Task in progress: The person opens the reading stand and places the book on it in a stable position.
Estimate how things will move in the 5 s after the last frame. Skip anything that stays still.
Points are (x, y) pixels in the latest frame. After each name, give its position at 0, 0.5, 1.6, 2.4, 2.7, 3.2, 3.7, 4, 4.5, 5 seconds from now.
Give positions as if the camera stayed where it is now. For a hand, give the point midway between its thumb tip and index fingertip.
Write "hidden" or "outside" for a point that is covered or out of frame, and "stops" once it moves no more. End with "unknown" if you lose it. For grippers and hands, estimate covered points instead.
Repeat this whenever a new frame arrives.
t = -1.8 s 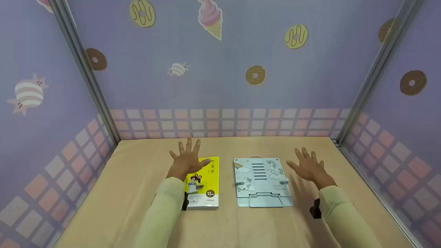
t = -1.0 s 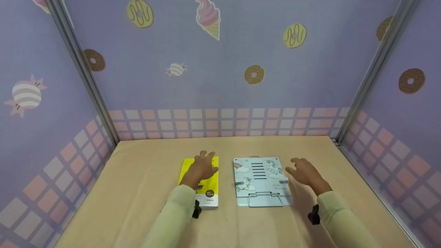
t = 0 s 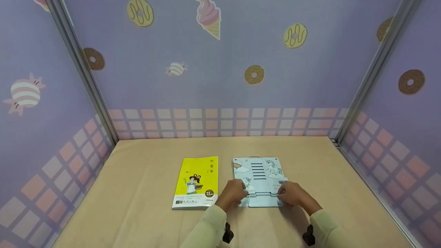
left hand: (243, 189) (245, 195) (250, 198) (234, 173) (233, 178) (233, 177) (235, 171) (237, 171) (235, 167) (234, 158)
right hand: (276, 195) (276, 195) (278, 196) (285, 173) (283, 178) (283, 177) (285, 175) (287, 173) (288, 174) (287, 180)

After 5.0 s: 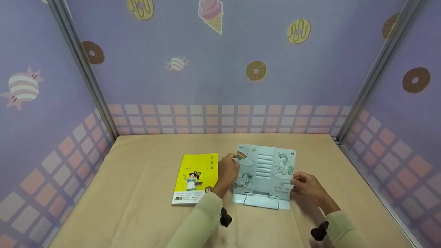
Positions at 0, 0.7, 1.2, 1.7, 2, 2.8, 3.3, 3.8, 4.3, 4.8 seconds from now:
light blue unicorn reading stand: (265, 173) (262, 177) (255, 178) (254, 179) (254, 179) (254, 179) (255, 179) (257, 179) (266, 179) (268, 179)
left hand: (235, 155) (249, 142) (254, 135) (253, 134) (253, 135) (254, 135) (255, 135) (259, 136) (270, 145) (273, 146)
right hand: (288, 178) (272, 194) (254, 190) (276, 184) (293, 188) (299, 185) (278, 185) (271, 191) (271, 187) (271, 185)

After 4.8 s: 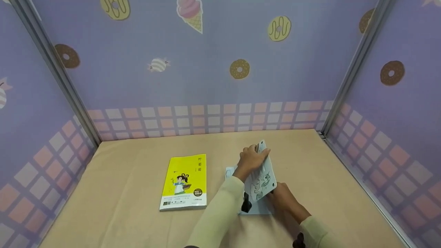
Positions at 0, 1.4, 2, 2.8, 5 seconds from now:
light blue unicorn reading stand: (256, 178) (253, 174) (245, 170) (247, 175) (247, 175)
left hand: (259, 144) (233, 147) (222, 155) (206, 156) (162, 180)
right hand: (259, 183) (266, 190) (273, 170) (265, 151) (199, 177)

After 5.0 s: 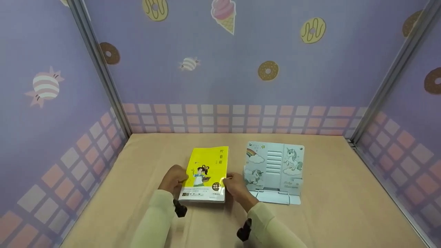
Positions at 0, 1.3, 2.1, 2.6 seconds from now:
yellow paperback book: (206, 174) (254, 140) (278, 144) hidden
left hand: (186, 174) (229, 142) (252, 144) unknown
right hand: (221, 175) (274, 145) (297, 147) unknown

